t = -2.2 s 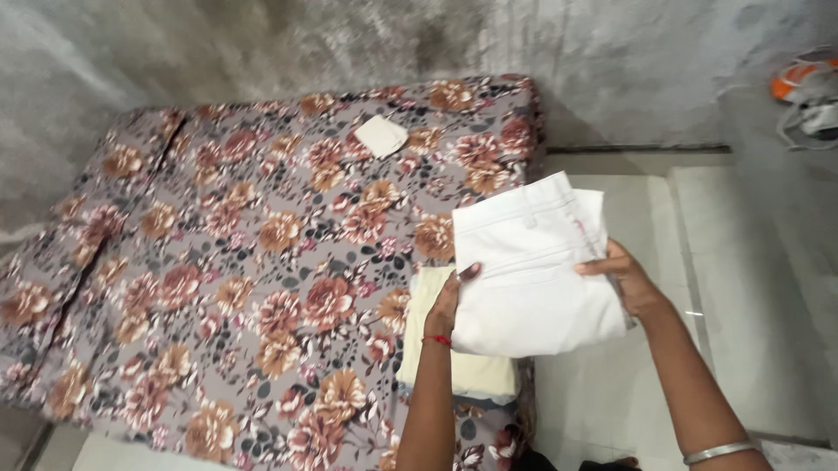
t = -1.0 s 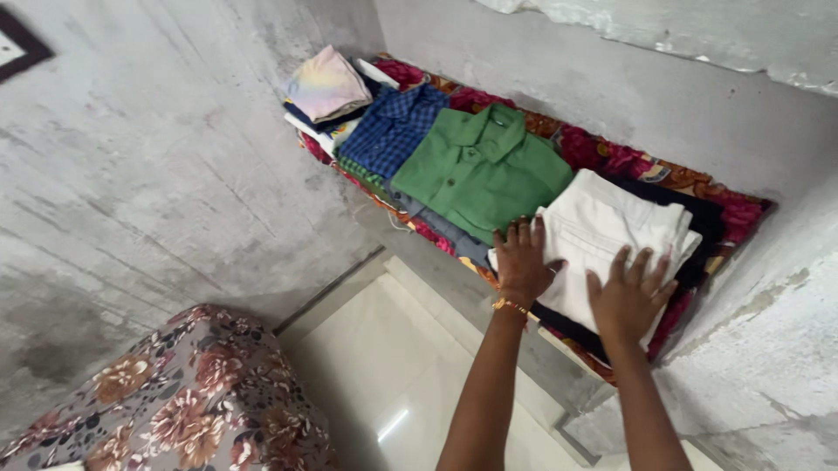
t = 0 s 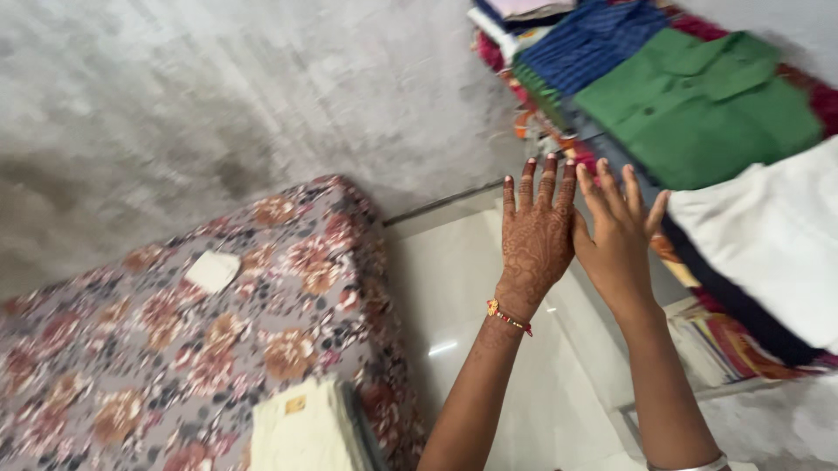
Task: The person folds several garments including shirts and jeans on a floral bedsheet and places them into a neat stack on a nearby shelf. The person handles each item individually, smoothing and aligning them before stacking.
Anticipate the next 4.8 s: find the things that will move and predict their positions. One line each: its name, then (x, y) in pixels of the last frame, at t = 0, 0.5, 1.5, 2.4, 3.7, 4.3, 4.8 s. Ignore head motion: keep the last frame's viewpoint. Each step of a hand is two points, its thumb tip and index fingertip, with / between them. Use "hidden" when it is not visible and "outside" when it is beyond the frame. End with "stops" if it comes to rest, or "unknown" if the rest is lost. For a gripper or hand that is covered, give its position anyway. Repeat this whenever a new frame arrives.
folded cream trousers: (301, 438) (301, 438) (301, 438) outside (384, 358) (623, 316) outside
left hand: (569, 214)/(567, 162) (396, 258)/(379, 215) (386, 450)/(356, 432) (362, 452)/(361, 445) (352, 366)/(343, 337) (547, 299)/(538, 252) (752, 244)/(739, 185)
right hand: (572, 215)/(581, 169) (397, 261)/(393, 220) (388, 441)/(404, 416) outside/(371, 452) (449, 324)/(446, 303) (702, 314)/(696, 283) outside

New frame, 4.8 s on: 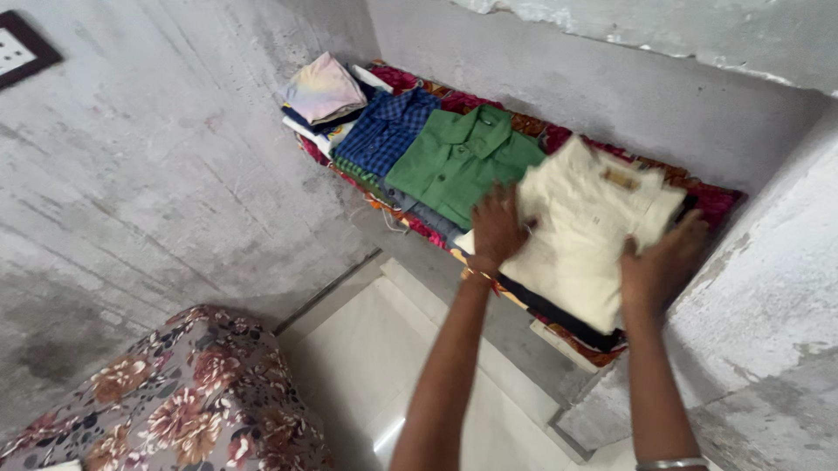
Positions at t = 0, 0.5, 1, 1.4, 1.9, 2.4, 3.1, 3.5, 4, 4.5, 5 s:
folded off-white jeans: outside outside outside outside outside outside outside outside outside (360, 366) (602, 256)
left hand: (543, 221)/(519, 181) (547, 243)/(526, 201) (441, 237)/(418, 196) (300, 300)/(268, 264) (197, 439)/(150, 418) outside outside outside (232, 468)/(247, 448) (359, 326)/(358, 309) (570, 217)/(521, 185)
right hand: (622, 231)/(681, 210) (554, 244)/(573, 212) (446, 234)/(439, 199) (305, 295)/(287, 262) (202, 432)/(175, 406) outside/(309, 465) outside outside (304, 413)/(317, 386) (464, 319)/(461, 290) (645, 249)/(655, 235)

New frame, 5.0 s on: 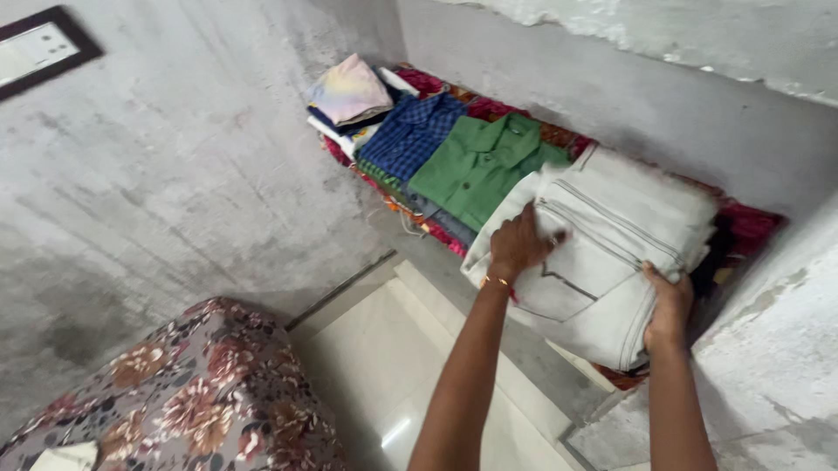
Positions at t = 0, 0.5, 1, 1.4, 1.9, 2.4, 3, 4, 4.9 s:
folded off-white jeans: (602, 255) (600, 254) (602, 230) (640, 237) (653, 232) stops
left hand: (572, 226)/(526, 195) (534, 236)/(513, 225) (518, 225)/(513, 214) (582, 224)/(543, 199) (574, 234)/(586, 193) (567, 239)/(564, 195) (379, 278)/(362, 234) outside outside
right hand: (644, 262)/(654, 250) (628, 254)/(652, 241) (606, 251)/(649, 223) (652, 244)/(724, 239) (621, 249)/(671, 221) (571, 233)/(586, 198) (380, 272)/(372, 230) outside outside

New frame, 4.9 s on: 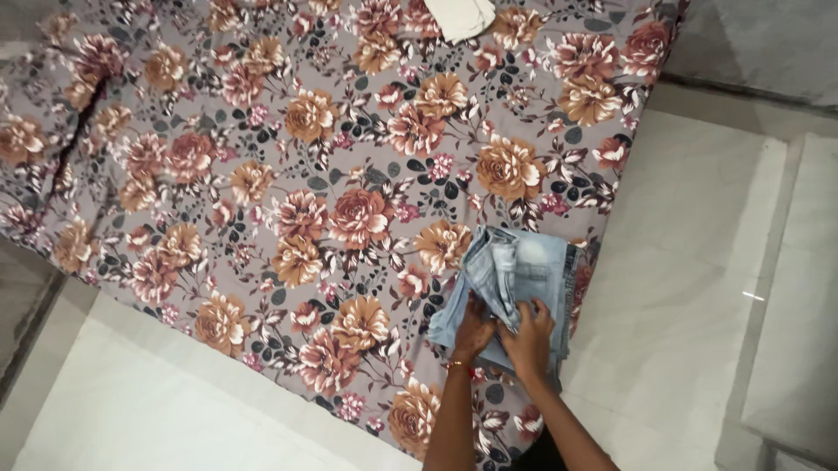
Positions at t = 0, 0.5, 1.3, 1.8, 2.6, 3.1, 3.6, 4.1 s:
blue jeans with grey patch: (491, 281) (505, 291) (518, 289) (519, 292) (634, 251) outside hidden outside
left hand: (509, 316)/(483, 287) (506, 307)/(483, 285) (506, 301)/(491, 283) (500, 291)/(488, 283) (555, 235)/(542, 222) outside unknown
right hand: (504, 324)/(524, 308) (519, 319)/(553, 298) (535, 311)/(559, 291) (538, 308)/(533, 300) (686, 272)/(669, 232) outside unknown

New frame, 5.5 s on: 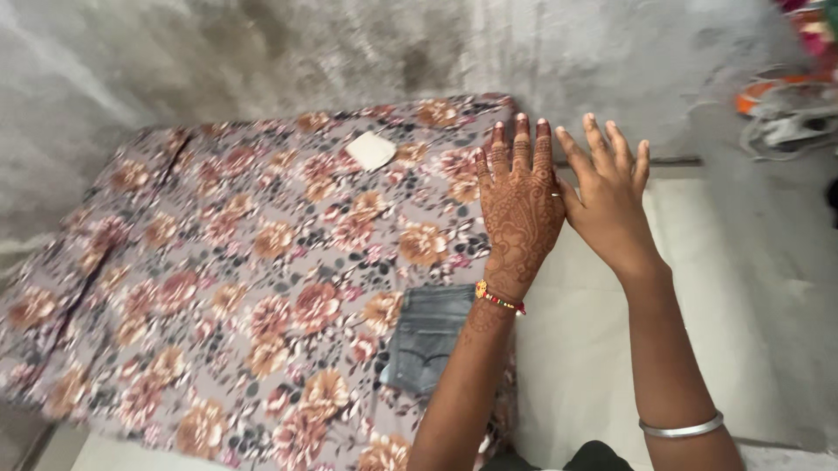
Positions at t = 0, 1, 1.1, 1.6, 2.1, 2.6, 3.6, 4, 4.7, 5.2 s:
folded dark grey jeans: (429, 338) (429, 338) (419, 368) (438, 381) (449, 363) (513, 293) outside outside hidden hidden
left hand: (554, 175)/(542, 120) (421, 364)/(392, 343) (422, 383)/(390, 363) (429, 394)/(403, 383) (448, 364)/(445, 345) (505, 288)/(497, 260) outside outside outside (654, 175)/(656, 117)
right hand: (557, 184)/(559, 132) (449, 356)/(465, 326) (457, 373)/(477, 345) (475, 385)/(503, 381) (499, 364)/(503, 378) (584, 295)/(567, 298) outside outside outside (662, 182)/(683, 133)

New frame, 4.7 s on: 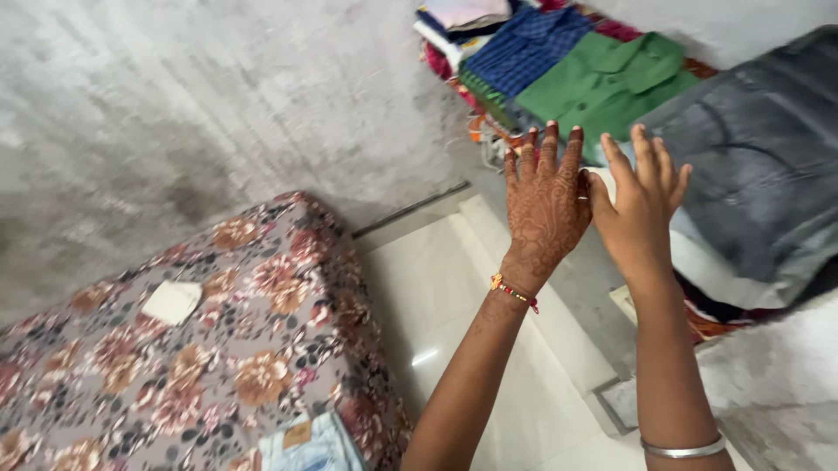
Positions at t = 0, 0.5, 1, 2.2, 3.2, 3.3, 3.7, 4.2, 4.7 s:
pale blue jeans with tan patch: (312, 449) (312, 449) (312, 449) (344, 466) (384, 340) (413, 317) (598, 249) outside outside
left hand: (583, 178)/(575, 126) (405, 204)/(383, 161) (285, 294)/(254, 259) outside (352, 348)/(343, 337) (378, 321)/(365, 309) (552, 243)/(536, 218) (819, 164)/(775, 105) (802, 174)/(746, 163)
right hand: (593, 180)/(604, 139) (414, 207)/(409, 168) (294, 292)/(277, 260) (375, 454)/(397, 439) (425, 326)/(435, 318) (457, 305)/(466, 298) (655, 254)/(659, 242) outside outside

